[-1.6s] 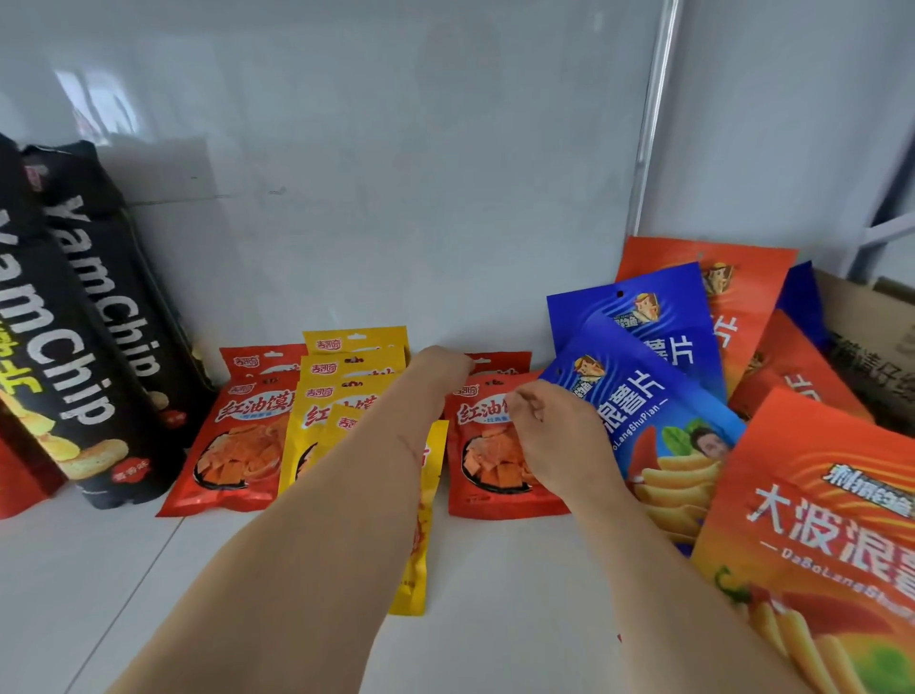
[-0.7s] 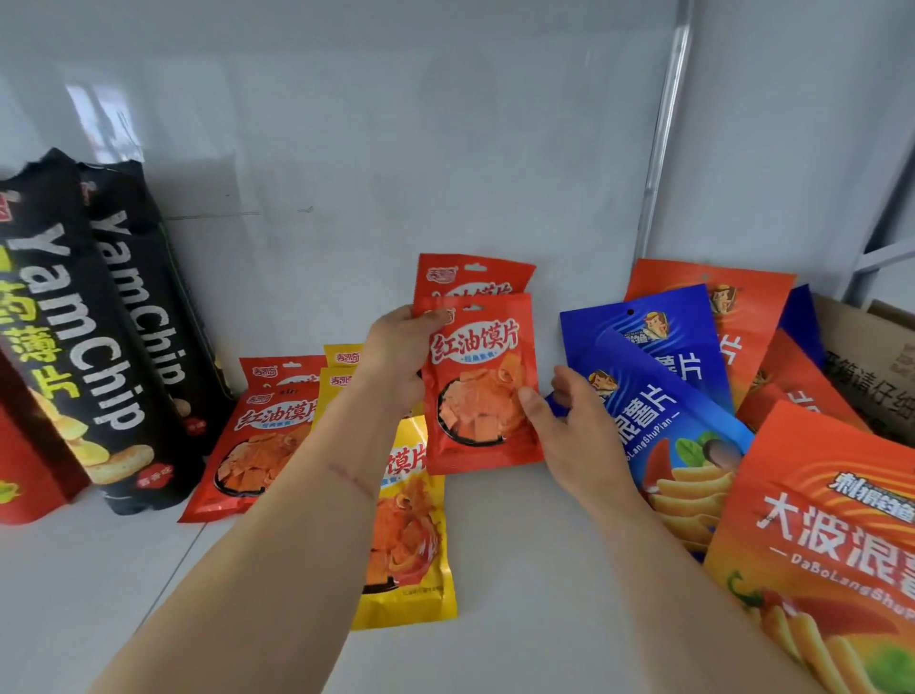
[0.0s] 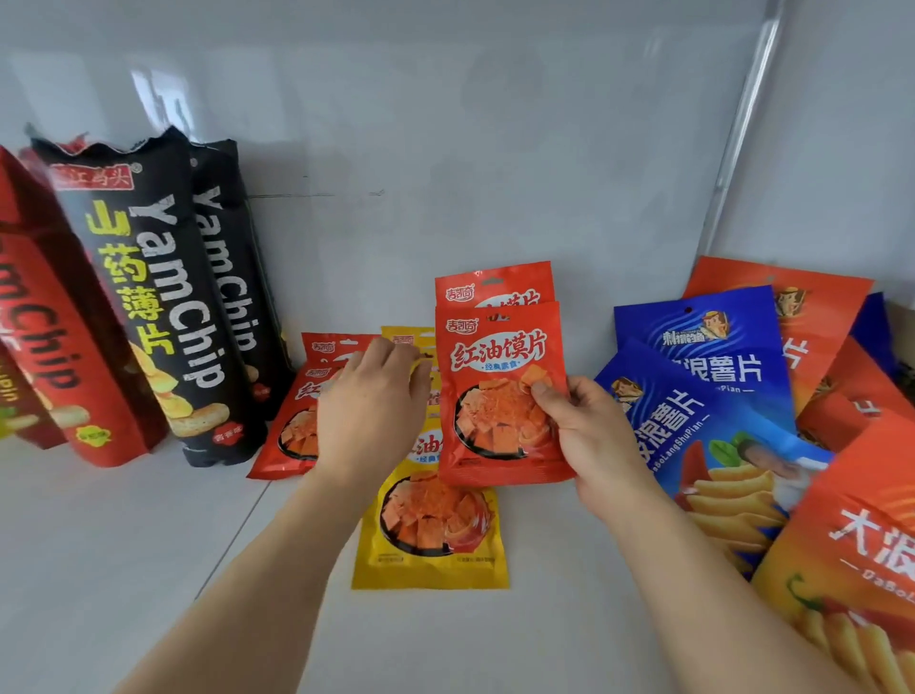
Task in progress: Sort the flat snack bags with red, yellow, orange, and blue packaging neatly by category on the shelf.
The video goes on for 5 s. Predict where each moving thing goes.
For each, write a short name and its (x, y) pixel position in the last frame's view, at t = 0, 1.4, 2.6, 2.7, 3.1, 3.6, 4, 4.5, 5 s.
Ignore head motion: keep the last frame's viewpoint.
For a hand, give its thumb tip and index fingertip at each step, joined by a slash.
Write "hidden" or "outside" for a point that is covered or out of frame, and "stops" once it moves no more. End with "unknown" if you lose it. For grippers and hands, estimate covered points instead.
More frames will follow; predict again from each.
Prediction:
small red snack bags: (500, 381) (317, 478) (285, 466) stops
orange wavy chip bag: (851, 565) (851, 565) (729, 530) (720, 525) (602, 480) (581, 443) (596, 437) (574, 413) (565, 397)
orange wavy chip bag: (851, 403) (851, 403) (851, 403) (851, 403) (851, 403) (854, 565) (863, 558) outside (736, 489)
left hand: (419, 357)/(409, 356) (314, 439)/(306, 444) (887, 573)/(765, 521) (856, 545)/(753, 507) (697, 491)/(674, 495) (636, 431)/(622, 444) (666, 427)/(662, 439) (649, 403)/(645, 417) (651, 383)/(684, 405)
right hand: (530, 378)/(531, 380) (370, 404)/(406, 406) outside outside (871, 541)/(875, 526) outside outside outside (869, 431)/(860, 441)

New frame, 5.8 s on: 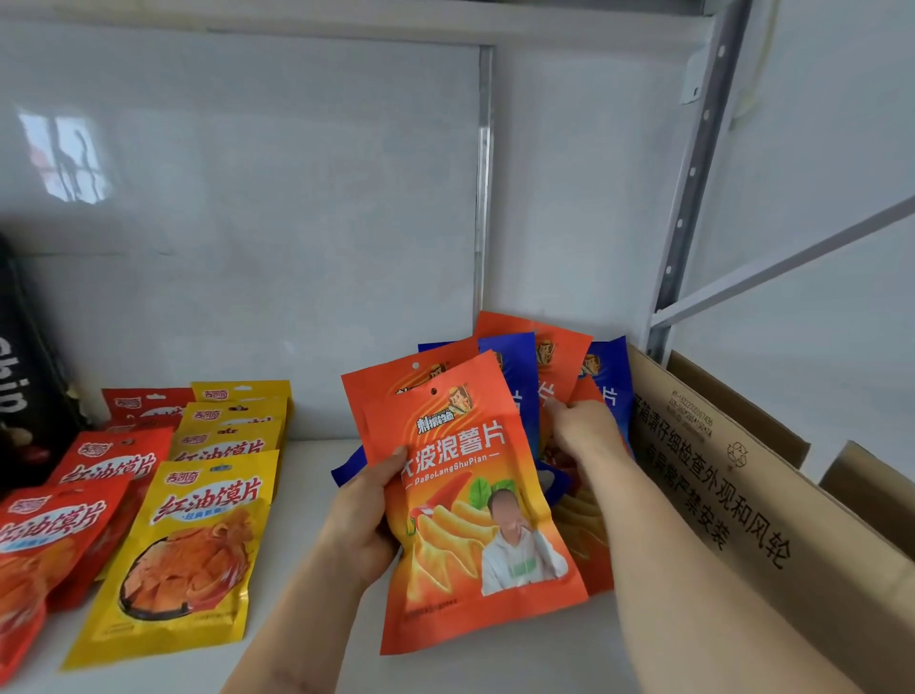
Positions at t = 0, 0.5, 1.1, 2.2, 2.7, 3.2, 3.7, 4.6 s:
orange wavy chip bag: (400, 401) (379, 393) (357, 380) (369, 375) (372, 370) (370, 367) (369, 371) (230, 347)
orange wavy chip bag: (469, 501) (463, 489) (382, 451) (403, 394) (406, 393) (401, 389) (408, 386) (266, 379)
orange wavy chip bag: (546, 365) (581, 317) (484, 481) (485, 518) (487, 519) (426, 419) (429, 414) (280, 406)
orange wavy chip bag: (583, 522) (583, 522) (583, 522) (597, 474) (651, 401) (515, 558) (508, 562) (308, 559)
blue wavy chip bag: (352, 469) (352, 469) (352, 469) (352, 469) (352, 469) (352, 469) (352, 469) (413, 484)
left hand: (414, 448)/(427, 455) (400, 431)/(418, 439) (375, 422)/(394, 430) (406, 440)/(402, 437) (407, 439)/(402, 437) (393, 433)/(397, 434) (365, 409)/(408, 424) (247, 444)/(236, 429)
right hand: (553, 391)/(552, 421) (626, 302)/(626, 320) (535, 393)/(543, 415) (594, 459)/(615, 473) (666, 390)/(666, 377) (513, 490)/(528, 506) (506, 496)/(527, 509) (400, 452)/(411, 438)

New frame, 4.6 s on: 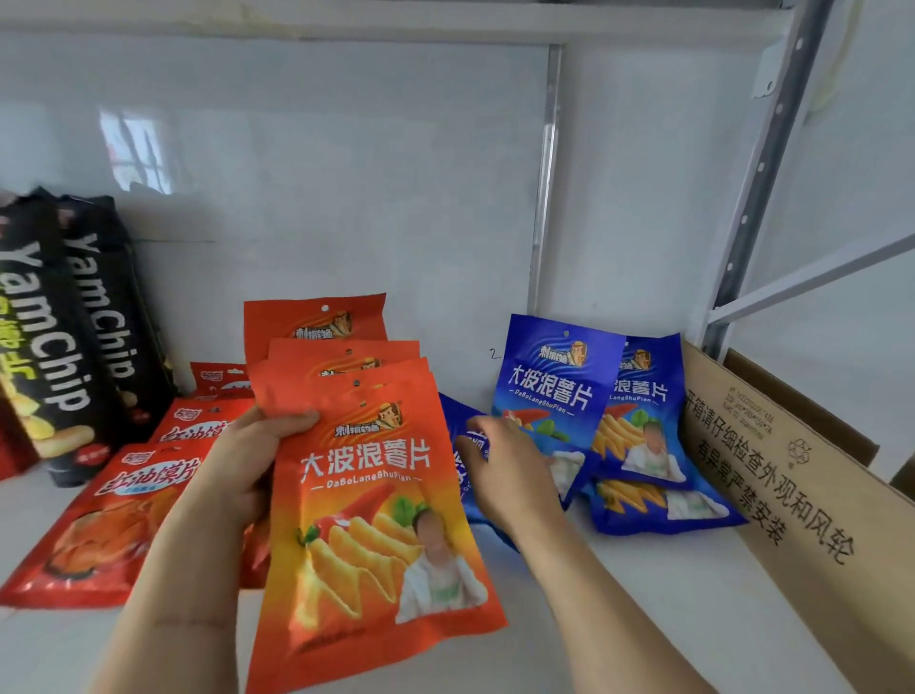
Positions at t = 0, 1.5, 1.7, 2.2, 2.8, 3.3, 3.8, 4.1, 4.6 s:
orange wavy chip bag: (315, 326) (414, 347) (428, 356) (462, 368) (462, 368) (462, 368) (462, 368) (462, 368) hidden
orange wavy chip bag: (340, 358) (419, 373) (433, 379) (395, 349) stops
orange wavy chip bag: (350, 384) (427, 392) (445, 396) (417, 385) stops
orange wavy chip bag: (375, 522) (428, 512) (438, 532) (438, 548) (422, 528) (386, 501) stops
blue wavy chip bag: (472, 461) (590, 475) (585, 475) (586, 475) (602, 462) (631, 477) (643, 492) (640, 492) (600, 448)
blue wavy chip bag: (555, 401) (555, 401) (555, 401) (555, 401) (555, 401) (631, 400) (613, 399) (595, 395) (573, 347)
left hand: (325, 414)/(314, 401) (410, 405)/(355, 367) (438, 400)/(391, 353) (495, 499)/(455, 460) (479, 480)/(459, 454) (546, 376)/(533, 379) (534, 383)/(534, 412) (535, 375)/(531, 395) (526, 355)/(539, 366)
right hand: (459, 431)/(468, 419) (619, 447)/(624, 475) (617, 450)/(622, 480) (619, 449)/(624, 478) (638, 449)/(646, 473) (662, 465)/(672, 497) (667, 472)/(697, 478) (663, 472)/(674, 486) (621, 419)/(631, 437)

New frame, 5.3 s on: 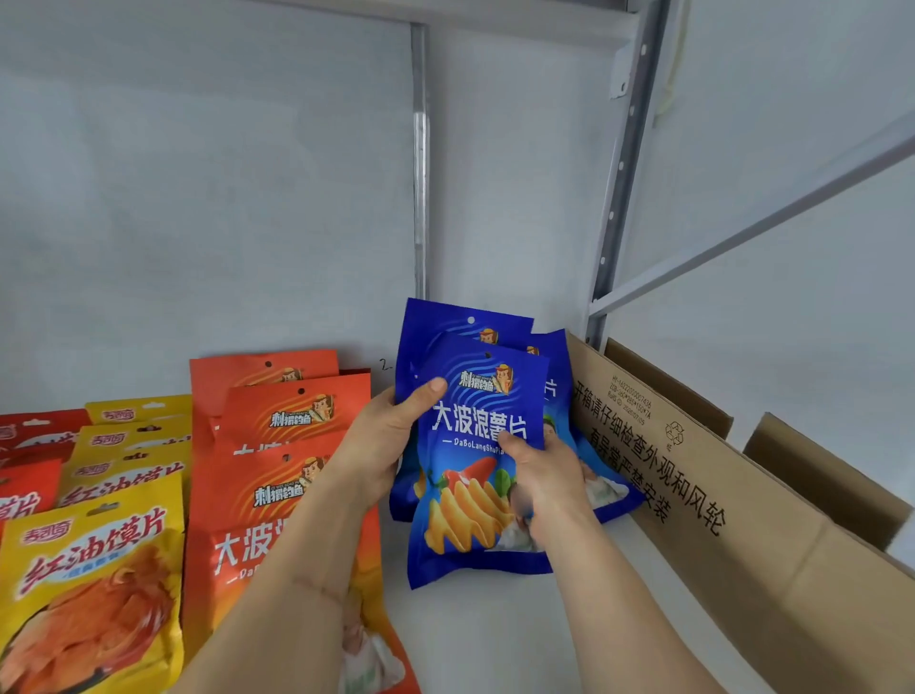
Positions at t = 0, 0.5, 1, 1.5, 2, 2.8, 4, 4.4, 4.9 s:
blue wavy chip bag: (479, 461) (443, 434) (436, 439) (423, 440) (421, 361) (423, 358) (418, 357) (411, 353) (433, 385)
blue wavy chip bag: (455, 341) (418, 314) (392, 325) (393, 325) (402, 322) (412, 318) (404, 318) (398, 313) (409, 318)
blue wavy chip bag: (552, 379) (533, 401) (527, 389) (545, 401) (467, 493) (466, 490) (459, 482) (454, 480) (410, 539)
blue wavy chip bag: (603, 486) (603, 486) (603, 486) (603, 486) (603, 486) (550, 449) (584, 404) (598, 367) (491, 526)
left hand: (445, 383)/(450, 391) (391, 365)/(399, 372) (376, 377)/(379, 385) (373, 375)/(378, 389) (367, 363)/(385, 381) (402, 386)/(394, 380) (388, 382)/(383, 379) (384, 378)/(378, 376) (379, 368)/(386, 373)
right hand: (500, 423)/(518, 424) (541, 412)/(562, 415) (525, 404)/(545, 413) (565, 401)/(573, 405) (477, 479)/(488, 482) (511, 427)/(532, 443) (603, 371)/(644, 357) (623, 346)/(661, 329) (496, 470)/(519, 462)

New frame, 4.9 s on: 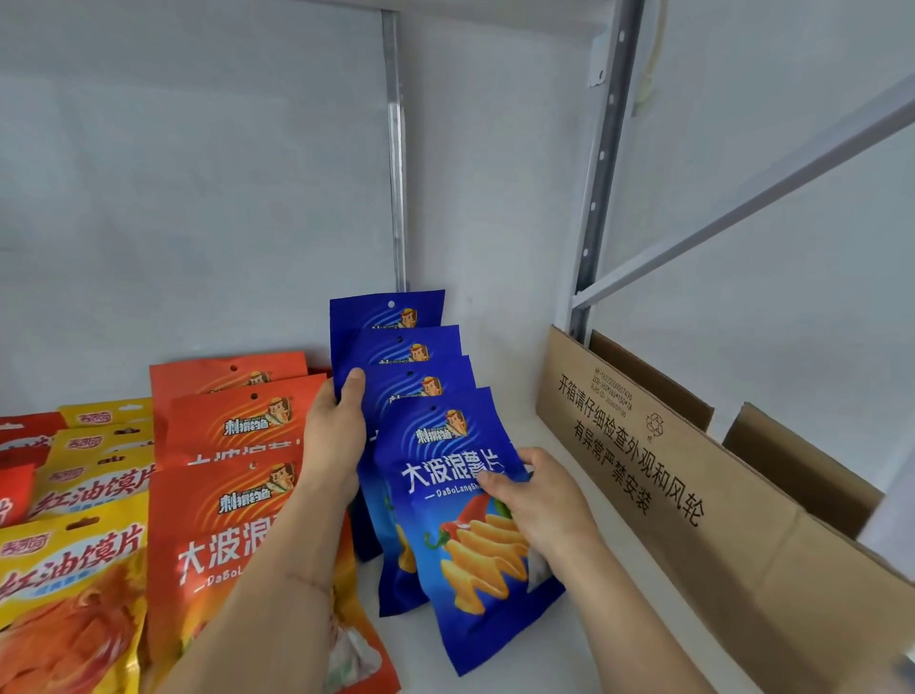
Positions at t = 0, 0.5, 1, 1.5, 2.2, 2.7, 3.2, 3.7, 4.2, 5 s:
orange wavy chip bag: (226, 376) (226, 376) (226, 376) (226, 376) (226, 376) (226, 376) (226, 376) (226, 376) (226, 376) (246, 373)
orange wavy chip bag: (243, 419) (243, 419) (243, 419) (243, 419) (243, 419) (243, 419) (243, 419) (243, 419) (243, 419) (276, 420)
orange wavy chip bag: (243, 565) (243, 565) (243, 565) (243, 565) (243, 565) (243, 565) (243, 565) (274, 574) (300, 586) (303, 572)
blue wavy chip bag: (412, 381) (420, 380) (432, 371) (485, 372) (492, 378) (476, 381) (480, 373) (492, 384) stops
blue wavy chip bag: (387, 313) (392, 311) (418, 300) (474, 307) (456, 330) stops
blue wavy chip bag: (389, 537) (392, 532) (400, 528) (464, 522) (460, 519) (470, 536) (463, 528) stops
blue wavy chip bag: (469, 522) (471, 520) (479, 519) (540, 495) (522, 485) (525, 480) (528, 482) (558, 518) (544, 513) (544, 513)
left hand: (357, 364)/(366, 370) (415, 403)/(376, 354) (407, 383)/(409, 384) (473, 382)/(471, 397) (481, 395)/(454, 413) (451, 416)/(447, 431) (457, 412)/(434, 421) (360, 457)/(338, 422) (234, 505)/(163, 481) (251, 455)/(209, 465)
right hand: (477, 465)/(501, 456) (477, 465)/(509, 454) (489, 462)/(518, 449) (551, 434)/(582, 424) (514, 461)/(573, 428) (510, 463)/(555, 444) (515, 461)/(579, 422) (476, 489)/(503, 447) (305, 579)/(355, 532) (289, 587)/(337, 545)

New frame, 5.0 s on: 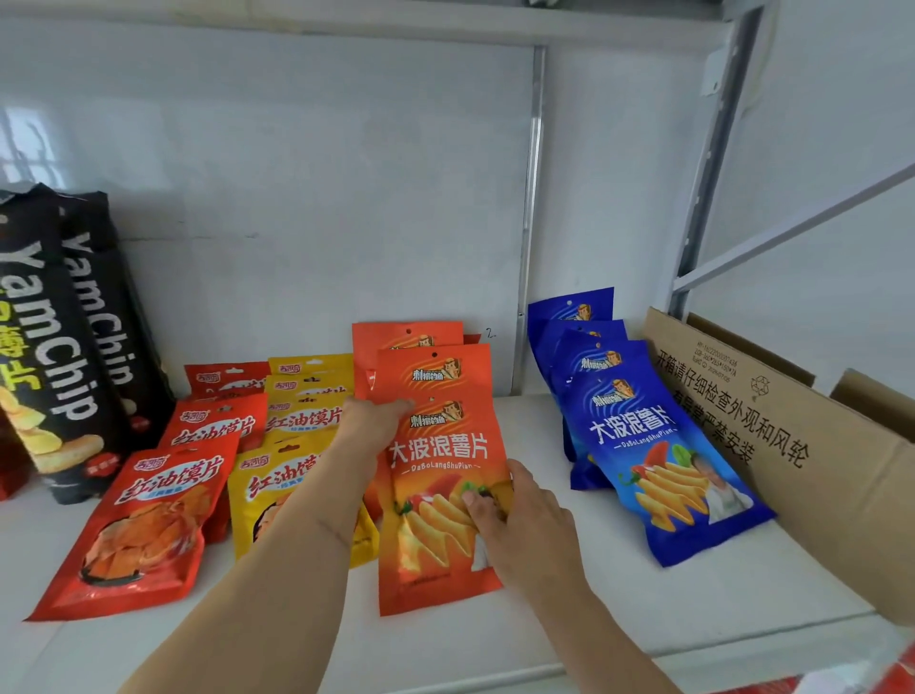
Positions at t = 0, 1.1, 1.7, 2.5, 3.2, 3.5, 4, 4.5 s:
small yellow snack bag: (279, 498) (279, 498) (279, 498) (279, 498) (279, 498) (279, 498) (324, 497) (325, 502)
orange wavy chip bag: (406, 336) (467, 328) (460, 326) stops
orange wavy chip bag: (433, 372) (484, 359) (478, 358) (467, 359) stops
orange wavy chip bag: (443, 498) (493, 485) (492, 488) (483, 491) (478, 481) (479, 476) (504, 474) (504, 474)
left hand: (422, 395)/(382, 405) (474, 397)/(455, 410) (472, 395)/(443, 403) (459, 400)/(427, 403) (461, 404)/(426, 405) (444, 402)/(405, 394) (303, 487)/(251, 473) (277, 473)/(252, 461)
right hand: (470, 484)/(494, 463) (521, 454)/(544, 429) (503, 417)/(537, 416) (489, 398)/(529, 405) (485, 467)/(528, 437) (490, 466)/(532, 452) (394, 457)/(416, 429) (317, 494)/(348, 473)

